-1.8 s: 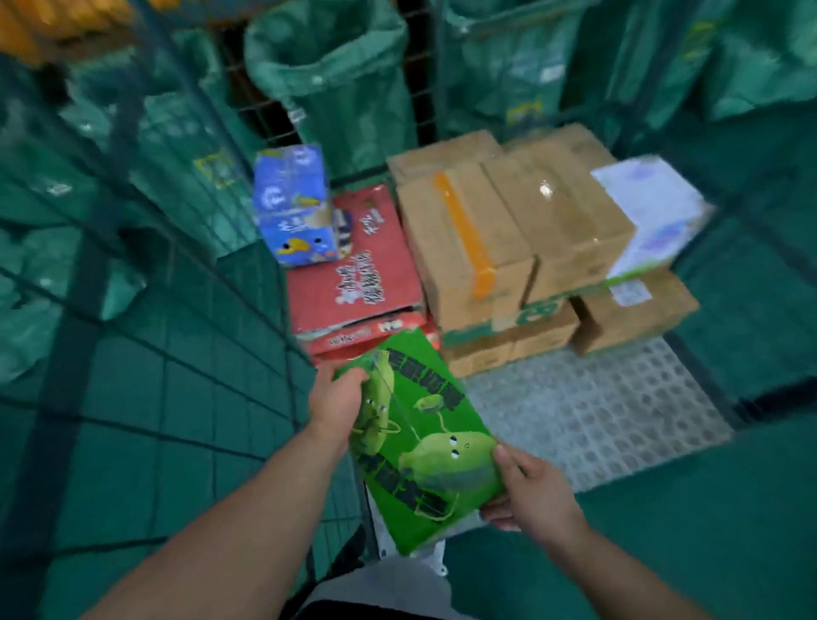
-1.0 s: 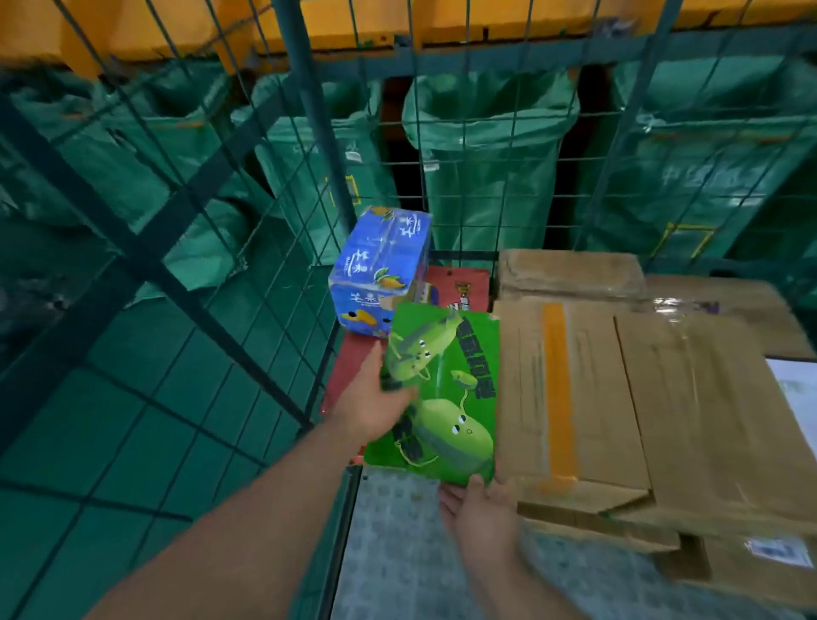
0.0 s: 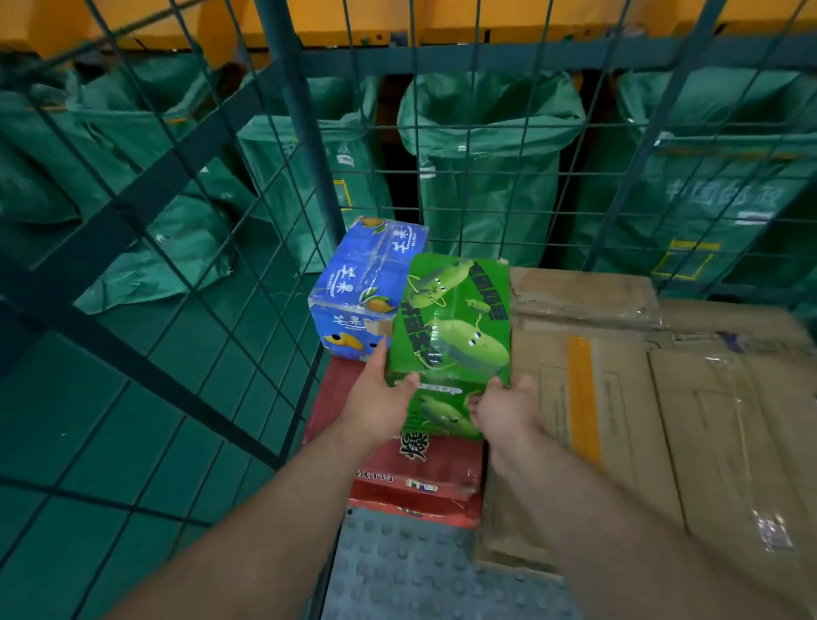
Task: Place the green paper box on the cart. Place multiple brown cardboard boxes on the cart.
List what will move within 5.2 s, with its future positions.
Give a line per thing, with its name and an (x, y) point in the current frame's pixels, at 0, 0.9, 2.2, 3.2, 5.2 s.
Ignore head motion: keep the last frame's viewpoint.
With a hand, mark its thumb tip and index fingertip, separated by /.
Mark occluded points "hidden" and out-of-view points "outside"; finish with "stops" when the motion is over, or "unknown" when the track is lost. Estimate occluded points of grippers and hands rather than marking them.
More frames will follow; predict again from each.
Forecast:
green papaya-print box: (452, 343) (457, 284) hidden hidden hidden
left hand: (418, 376)/(399, 349) (484, 276)/(491, 325) outside unknown
right hand: (490, 383)/(492, 383) (491, 373)/(496, 359) unknown

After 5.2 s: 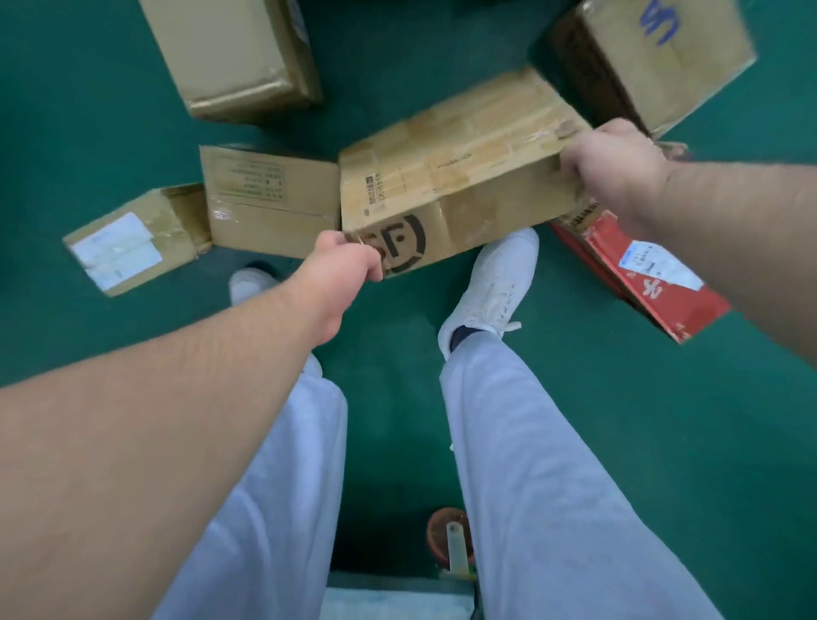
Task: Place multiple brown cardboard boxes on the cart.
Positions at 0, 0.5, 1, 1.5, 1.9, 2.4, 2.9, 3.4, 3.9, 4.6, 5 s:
brown SF cardboard box: (460, 173) hidden hidden outside outside outside outside outside outside stops

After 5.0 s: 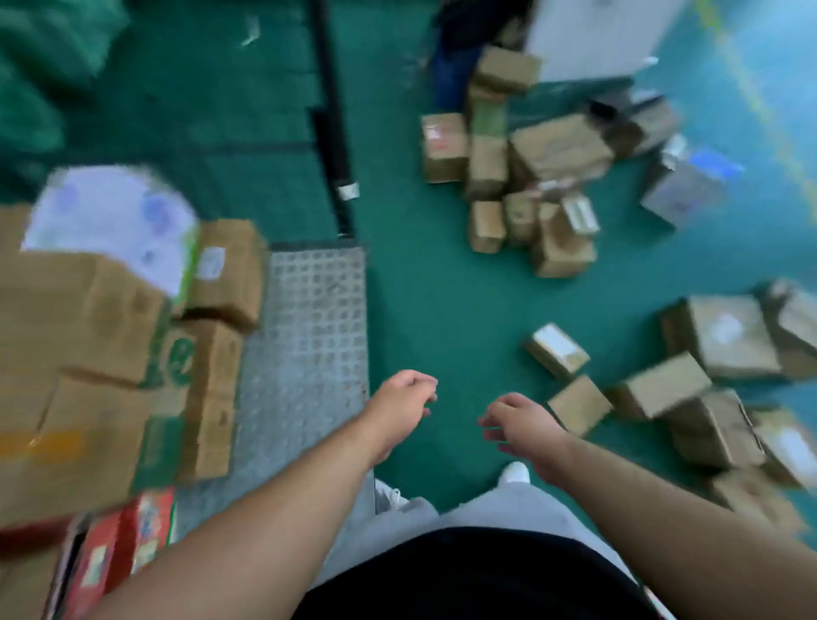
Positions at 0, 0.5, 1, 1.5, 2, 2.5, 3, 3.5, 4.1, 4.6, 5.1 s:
left hand: (429, 384)/(439, 388) (752, 475)/(752, 488) outside outside outside outside (691, 594)/(683, 589) outside outside outside outside
right hand: (492, 411)/(485, 414) (812, 592)/(798, 587) outside outside outside outside outside outside outside outside (454, 526)/(425, 521)

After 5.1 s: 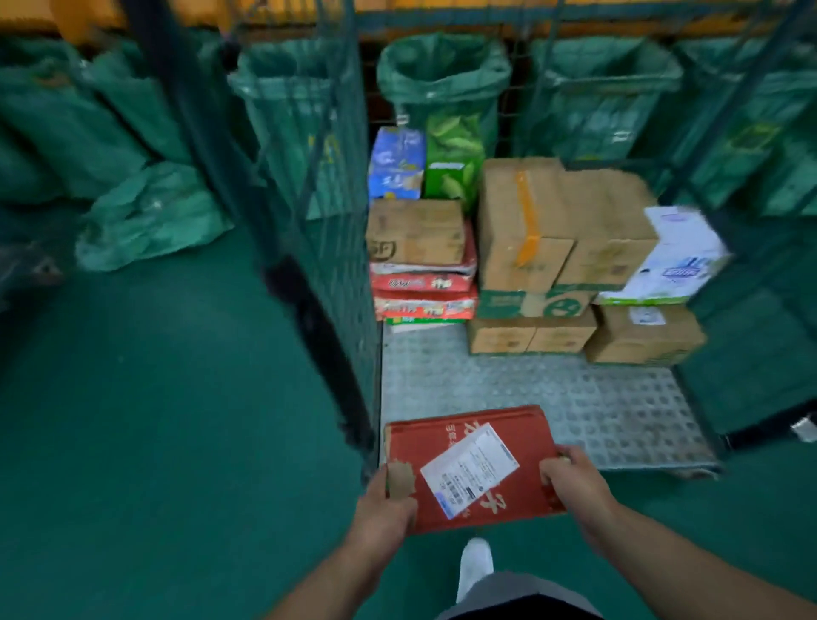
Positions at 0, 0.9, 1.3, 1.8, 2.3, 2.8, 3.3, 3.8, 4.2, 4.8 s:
red box with shipping label: (472, 468) (440, 241) (419, 198) (405, 193) stops
left hand: (408, 521)/(417, 479) (404, 224)/(384, 220) (405, 220)/(407, 215) (448, 199)/(446, 207) (587, 269)/(595, 267) (676, 550)/(693, 569) outside outside unknown
right hand: (545, 481)/(540, 457) (492, 247)/(494, 234) (456, 207)/(457, 204) (443, 204)/(463, 198) (624, 284)/(614, 285) outside outside outside outside outside

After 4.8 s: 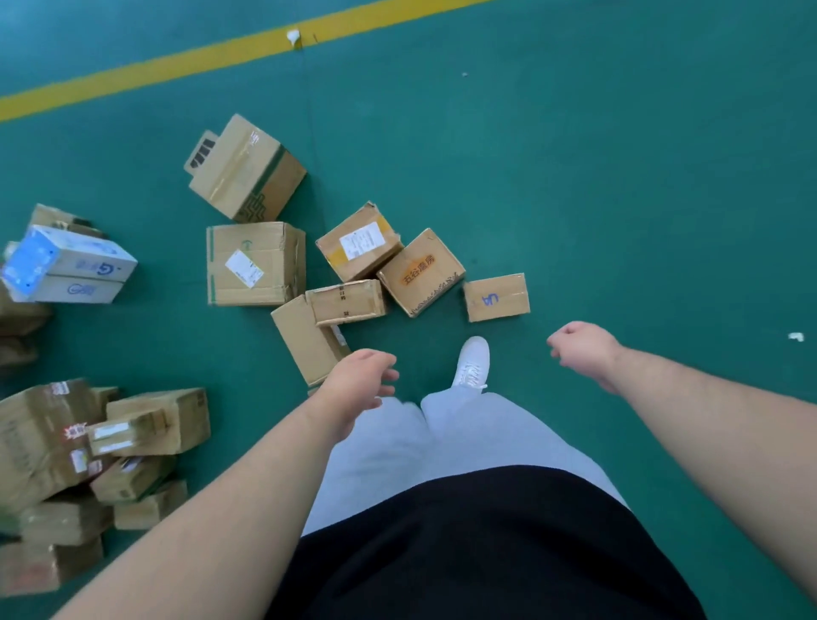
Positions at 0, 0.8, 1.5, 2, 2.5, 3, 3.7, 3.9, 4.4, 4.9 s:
brown box with orange logo: (420, 271) (420, 271) (421, 283) (335, 380) outside outside outside outside outside outside
left hand: (389, 357)/(393, 362) (410, 311)/(409, 312) (401, 319)/(394, 312) (331, 489)/(321, 477) outside outside outside outside outside outside
right hand: (560, 343)/(555, 348) (471, 274)/(472, 274) (444, 281)/(454, 275) (384, 367)/(404, 370) outside outside outside outside outside outside

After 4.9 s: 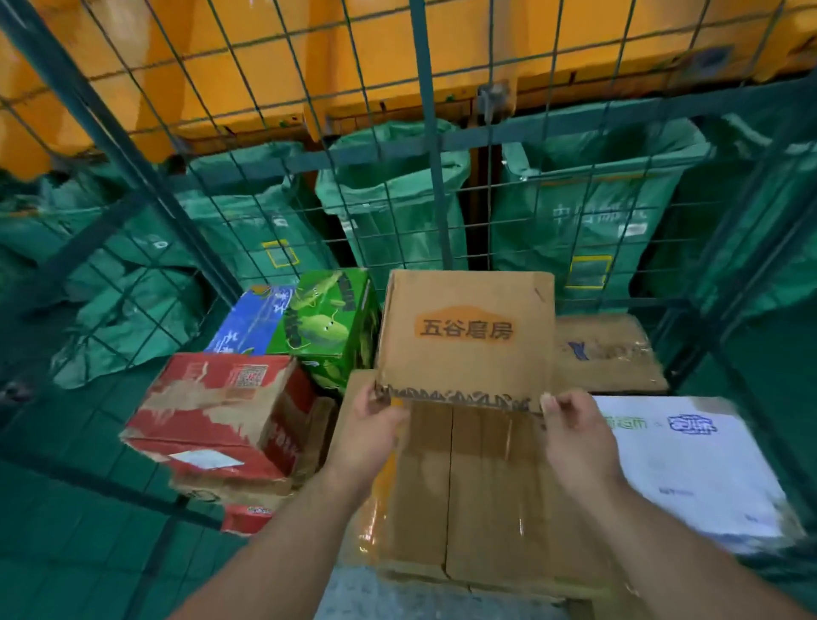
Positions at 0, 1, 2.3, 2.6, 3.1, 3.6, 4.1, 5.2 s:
brown box with orange logo: (467, 339) (412, 305) (389, 316) (389, 316) (389, 316) hidden hidden hidden
left hand: (404, 413)/(396, 379) (352, 338)/(354, 336) (399, 405)/(391, 387) (409, 544)/(418, 536) outside unknown
right hand: (550, 395)/(549, 415) (390, 311)/(399, 344) (415, 367)/(429, 337) (443, 562)/(438, 536) outside unknown

